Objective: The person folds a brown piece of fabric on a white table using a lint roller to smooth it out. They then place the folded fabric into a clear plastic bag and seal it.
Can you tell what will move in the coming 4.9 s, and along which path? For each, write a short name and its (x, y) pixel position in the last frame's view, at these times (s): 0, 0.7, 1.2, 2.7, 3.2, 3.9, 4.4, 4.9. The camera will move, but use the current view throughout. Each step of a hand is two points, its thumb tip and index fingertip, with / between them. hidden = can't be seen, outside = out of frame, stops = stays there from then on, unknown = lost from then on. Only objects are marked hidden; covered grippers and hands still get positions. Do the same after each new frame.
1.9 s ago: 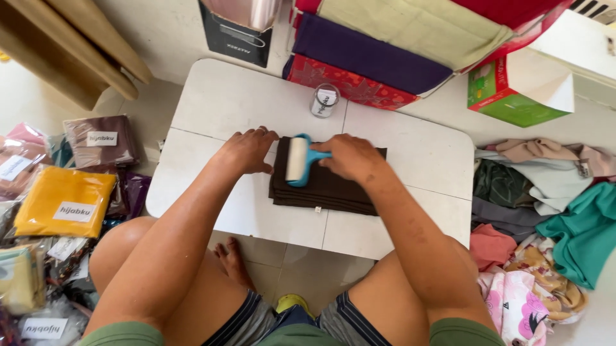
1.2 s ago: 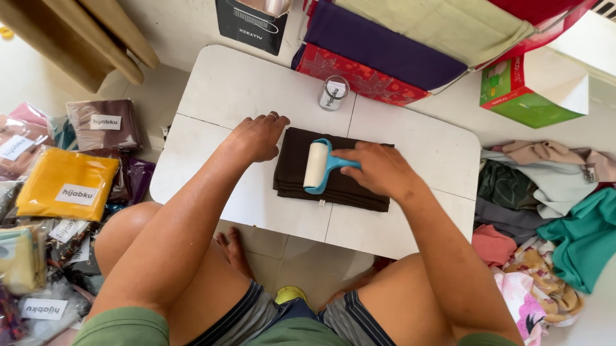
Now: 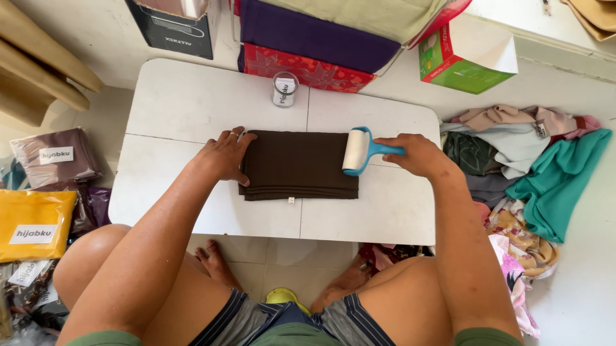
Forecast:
blue lint roller: (364, 151) (273, 142) (365, 154) (372, 184) (528, 56) (484, 70) stops
folded brown fabric: (299, 165) (299, 165) (299, 165) (299, 165) (299, 165) (299, 165) (304, 168) (315, 173)
left hand: (245, 185)/(251, 137) (249, 166)/(246, 140) (246, 171)/(254, 150) (250, 180)/(261, 155) (264, 163)/(271, 137) (271, 170)/(279, 132) (322, 142)/(313, 122) (335, 154)/(312, 136)
right hand: (387, 158)/(374, 142) (297, 145)/(284, 127) (390, 160)/(377, 145) (400, 194)/(387, 178) (507, 119)/(572, 76) (385, 112)/(408, 93) (350, 164)/(359, 162) (359, 157)/(364, 153)

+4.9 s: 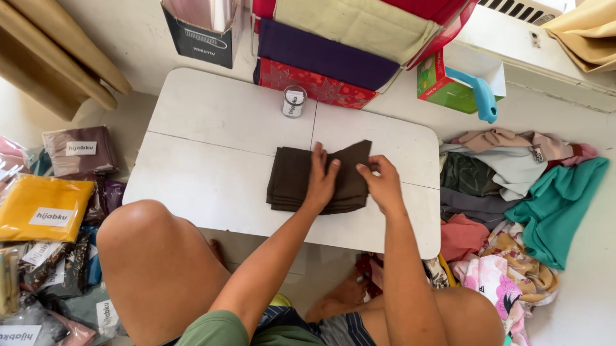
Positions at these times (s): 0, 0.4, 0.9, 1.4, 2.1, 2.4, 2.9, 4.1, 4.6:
folded brown fabric: (318, 179) (311, 182) (300, 181) stops
clear plastic bag: hidden hidden hidden hidden hidden hidden hidden (333, 116) (199, 72)
clear plastic bag: hidden hidden hidden hidden hidden hidden hidden (341, 123) (298, 132)
left hand: (337, 161)/(317, 144) (297, 152)/(294, 151) (283, 167)/(283, 141) (298, 179)/(290, 155) (260, 71)/(249, 60) outside outside/(228, 0) (296, 96)/(293, 94) (141, 40)/(139, 44)
right hand: (360, 166)/(365, 163) (306, 170)/(310, 161) (300, 172)/(301, 157) (294, 183)/(293, 160) (347, 169)/(345, 147) (349, 189)/(350, 170) (345, 183)/(343, 164) (367, 125)/(363, 110) (318, 126)/(315, 120)

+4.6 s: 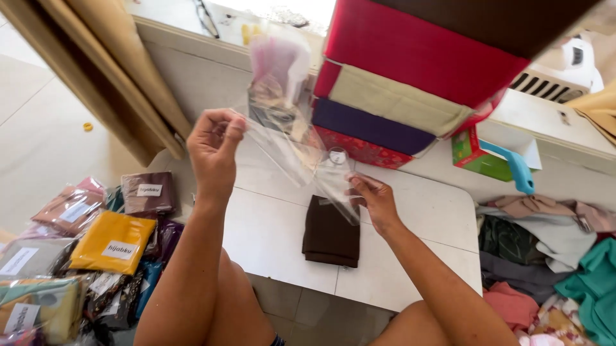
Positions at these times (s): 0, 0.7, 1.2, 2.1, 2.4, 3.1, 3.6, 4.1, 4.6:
clear plastic bag: (276, 139) (166, 133) (176, 120) (317, 178) (340, 232) (423, 209) (417, 211) (405, 201) (375, 204)
clear plastic bag: (335, 185) (259, 177) (244, 173) stops
left hand: (241, 119)/(239, 120) (136, 118)/(137, 126) (161, 111)/(163, 119) (315, 170)/(311, 170) (325, 182)/(328, 189) (319, 151)/(345, 155) (352, 231)/(358, 210) (355, 213)/(355, 209) (342, 208)/(343, 207)
right hand: (354, 180)/(351, 174) (276, 175)/(277, 178) (265, 174)/(254, 173) (391, 164)/(370, 159) (412, 227)/(379, 181) (405, 231)/(409, 218) (401, 234)/(408, 224) (391, 231)/(399, 214) (377, 226)/(377, 219)

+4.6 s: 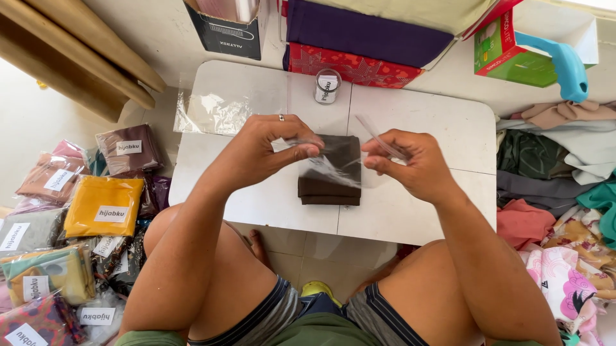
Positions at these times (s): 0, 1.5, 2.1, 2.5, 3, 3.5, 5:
folded brown fabric: (330, 170) (382, 161) (393, 199) (373, 161) (374, 169) (377, 175) (356, 167)
clear plastic bag: (332, 160) (292, 164) (305, 155) stops
left hand: (318, 149)/(320, 147) (293, 175)/(292, 149) (385, 197)/(389, 177) (362, 152)/(358, 140) (351, 152)/(345, 134) (348, 164)/(353, 143) (376, 165)/(365, 143)
right hand: (368, 163)/(368, 154) (396, 158)/(393, 145) (412, 182)/(398, 170) (451, 180)/(398, 146) (401, 173)/(396, 151) (407, 178)/(405, 166) (335, 196)/(356, 144)

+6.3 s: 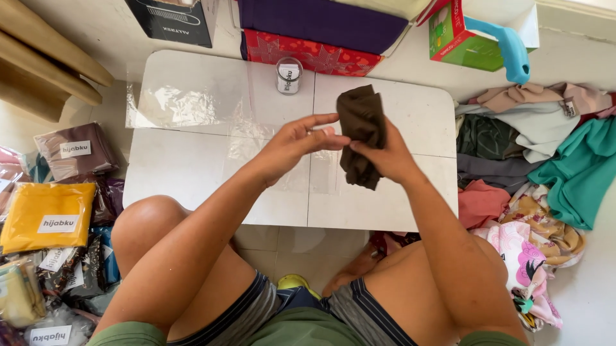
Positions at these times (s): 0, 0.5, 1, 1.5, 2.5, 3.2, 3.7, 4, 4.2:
folded brown fabric: (362, 136) (353, 191) (357, 187) (366, 167) (366, 177) (345, 167) (331, 169) stops
clear plastic bag: (274, 156) (274, 165) (283, 158) (299, 149) (290, 142) (282, 127) (283, 112) (288, 115) (288, 114)
left hand: (329, 131)/(338, 117) (306, 168)/(309, 152) (305, 158)/(305, 155) (315, 151)/(316, 146) (317, 152)/(318, 153) (321, 143)/(322, 139) (304, 145)/(287, 137) (319, 162)/(305, 148) (320, 166)/(312, 159)
right hand: (350, 151)/(356, 121) (355, 196)/(339, 173) (361, 195)/(347, 171) (384, 175)/(362, 145) (361, 174)/(369, 159) (348, 172)/(345, 150) (331, 173)/(328, 155) (335, 175)/(336, 158) (335, 174)/(337, 155)

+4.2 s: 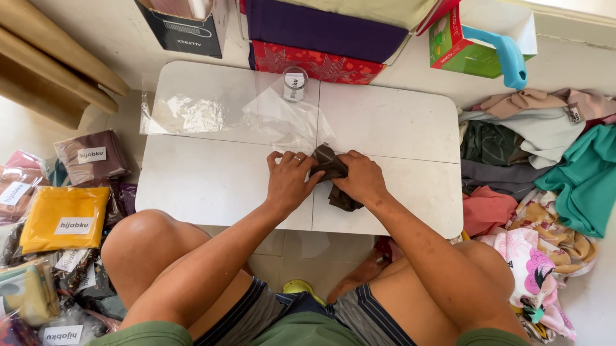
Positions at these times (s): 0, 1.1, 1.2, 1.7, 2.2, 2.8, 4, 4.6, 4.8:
folded brown fabric: (336, 175) (349, 169) (350, 172) (341, 185) (325, 171) (337, 178) (342, 174) (336, 189) (326, 183)
clear plastic bag: (290, 120) (292, 132) (307, 142) (303, 170) (287, 132) (299, 135) (283, 146) (298, 150) (290, 152)
left hand: (322, 171)/(314, 164) (288, 161)/(307, 132) (303, 163)/(333, 147) (285, 172)/(329, 160) (265, 168)/(310, 145) (274, 162)/(326, 146) (291, 133)/(314, 142) (307, 147)/(313, 170) (285, 155)/(320, 162)
right hand: (336, 179)/(338, 161) (353, 173)/(357, 151) (357, 174)/(358, 153) (336, 175)/(339, 156) (329, 190)/(334, 160) (334, 193)/(323, 176) (357, 208)/(335, 166) (357, 215)/(329, 183) (349, 208)/(318, 169)

